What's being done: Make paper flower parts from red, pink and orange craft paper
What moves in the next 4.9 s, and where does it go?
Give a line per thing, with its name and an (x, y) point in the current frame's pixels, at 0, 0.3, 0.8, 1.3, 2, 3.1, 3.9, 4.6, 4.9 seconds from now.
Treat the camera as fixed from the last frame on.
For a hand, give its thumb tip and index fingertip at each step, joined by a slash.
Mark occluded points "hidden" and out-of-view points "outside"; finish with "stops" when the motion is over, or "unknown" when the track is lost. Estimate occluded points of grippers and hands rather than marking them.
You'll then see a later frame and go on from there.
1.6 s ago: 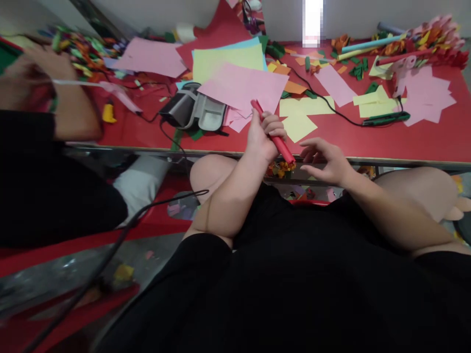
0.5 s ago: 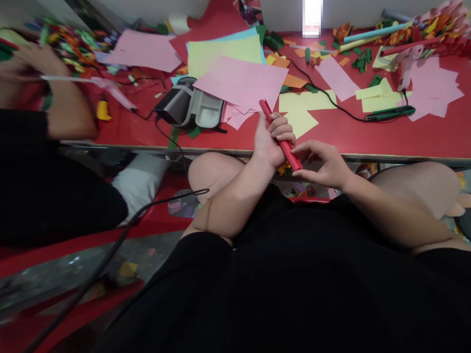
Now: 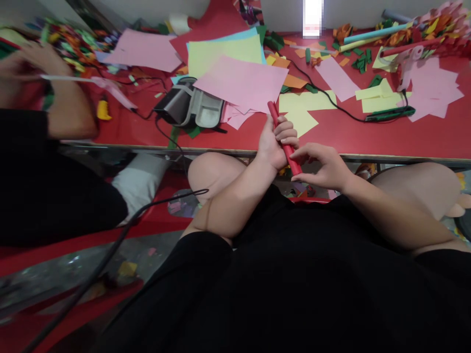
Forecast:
red rolled paper tube: (284, 139) (282, 136) (280, 135) (262, 128) (259, 123) (318, 135) (321, 140) (274, 124) (263, 127)
left hand: (272, 110)/(277, 121) (266, 109)/(274, 119) (264, 109)/(270, 118) (234, 109)/(248, 114) (229, 104)/(245, 112) (320, 146)/(315, 145) (321, 151)/(324, 147) (260, 94)/(282, 120) (231, 82)/(257, 116)
right hand: (289, 182)/(290, 161) (289, 180)/(292, 159) (290, 179)/(290, 151) (288, 198)/(294, 137) (288, 174)/(301, 114) (318, 141)/(319, 122) (321, 144)/(319, 140) (333, 125)/(327, 119) (318, 143)/(305, 134)

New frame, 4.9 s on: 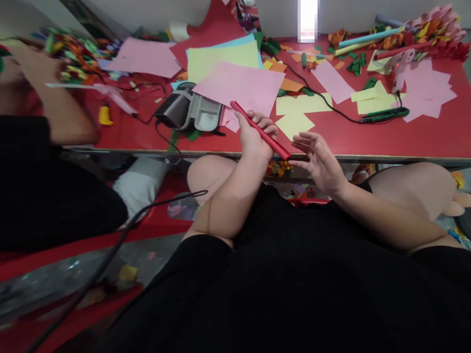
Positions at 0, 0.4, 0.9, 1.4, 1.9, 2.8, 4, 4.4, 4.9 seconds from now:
left hand: (229, 88)/(254, 119) (238, 82)/(262, 117) (243, 84)/(264, 117) (217, 107)/(246, 118) (214, 103)/(244, 117) (216, 105)/(244, 118) (217, 99)/(246, 121) (218, 95)/(248, 120) (211, 102)/(241, 121)
right hand: (312, 145)/(301, 136) (323, 137)/(305, 132) (320, 143)/(303, 125) (279, 202)/(271, 161) (325, 127)/(307, 132) (293, 180)/(291, 129) (305, 146)/(297, 130) (317, 131)/(303, 134) (299, 147)/(300, 138)

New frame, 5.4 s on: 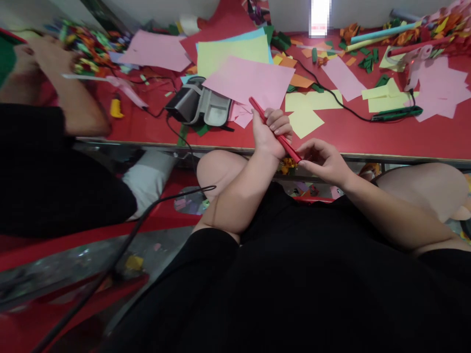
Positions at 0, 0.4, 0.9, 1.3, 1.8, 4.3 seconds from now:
red rolled paper tube: (275, 130) (314, 132) (322, 142) (315, 151) (293, 135) (302, 148)
pink hot glue gun: (418, 57) (418, 57) (418, 57) (418, 57) (418, 57) (442, 42)
left hand: (248, 93)/(266, 118) (315, 112)/(307, 145) (325, 127)/(316, 158) (327, 123)/(315, 157) (284, 95)/(297, 122) (307, 135)/(301, 119)
right hand: (297, 165)/(298, 157) (340, 137)/(340, 107) (330, 144)/(324, 117) (329, 145)/(323, 119) (307, 155)/(306, 150) (424, 50)/(410, 60)

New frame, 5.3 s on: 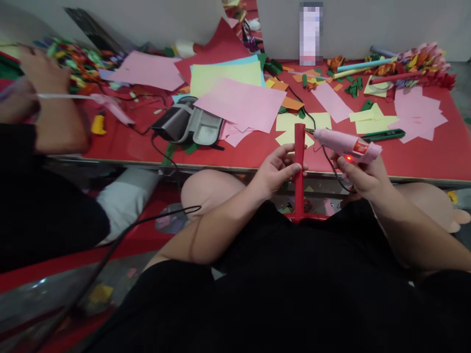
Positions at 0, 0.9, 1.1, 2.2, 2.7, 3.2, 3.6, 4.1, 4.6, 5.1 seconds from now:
red rolled paper tube: (299, 172) (295, 172) (294, 173) (288, 166) (297, 173) (298, 171) (304, 164) (307, 162) stops
pink hot glue gun: (346, 146) (336, 159) (336, 160) hidden hidden (399, 86) stops
left hand: (302, 166)/(302, 148) (300, 163)/(301, 147) (299, 162)/(301, 147) (293, 159)/(296, 147) (303, 164)/(303, 157) (303, 162)/(304, 156) (305, 163)/(306, 156) (311, 167)/(309, 158) (313, 167)/(309, 161) (312, 167)/(307, 161)
right hand: (332, 158)/(326, 142) (330, 171)/(335, 170) (331, 173)/(334, 169) unknown

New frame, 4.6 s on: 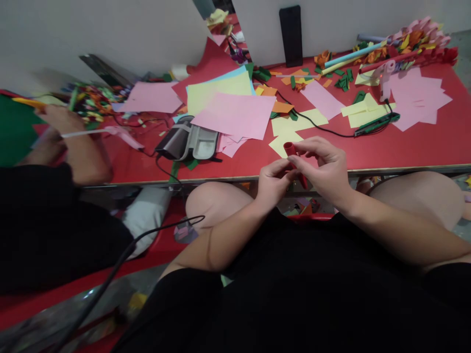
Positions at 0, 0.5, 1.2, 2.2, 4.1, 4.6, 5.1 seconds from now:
red rolled paper tube: (296, 164) (295, 163) (295, 171) (254, 145) (270, 157) (272, 153) (263, 149)
pink hot glue gun: (387, 73) (387, 73) (387, 73) (387, 73) (387, 73) (387, 74) (369, 97)
left hand: (303, 169)/(301, 163) (302, 169)/(299, 163) (301, 171)/(298, 174) (237, 138)/(238, 129) (262, 152)/(264, 148) (270, 148)/(271, 144) (257, 145)/(259, 138)
right hand: (290, 157)/(286, 150) (291, 157)/(289, 152) (282, 171)/(272, 164) (300, 163)/(300, 151) (310, 143)/(313, 145) (378, 92)/(398, 80) unknown

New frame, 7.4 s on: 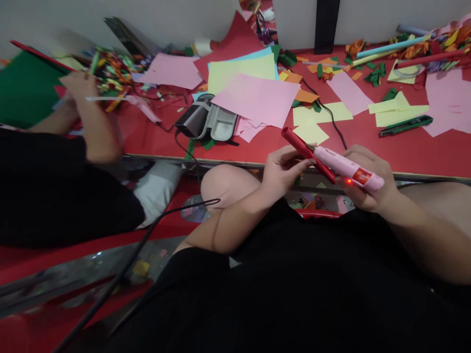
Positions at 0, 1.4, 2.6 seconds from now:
pink hot glue gun: (347, 169) (340, 177) (355, 152)
left hand: (315, 164)/(312, 152) (313, 162)/(311, 146) (312, 162)/(300, 149)
right hand: (335, 181)/(332, 177) (330, 190)/(333, 183) (327, 171)/(333, 148)

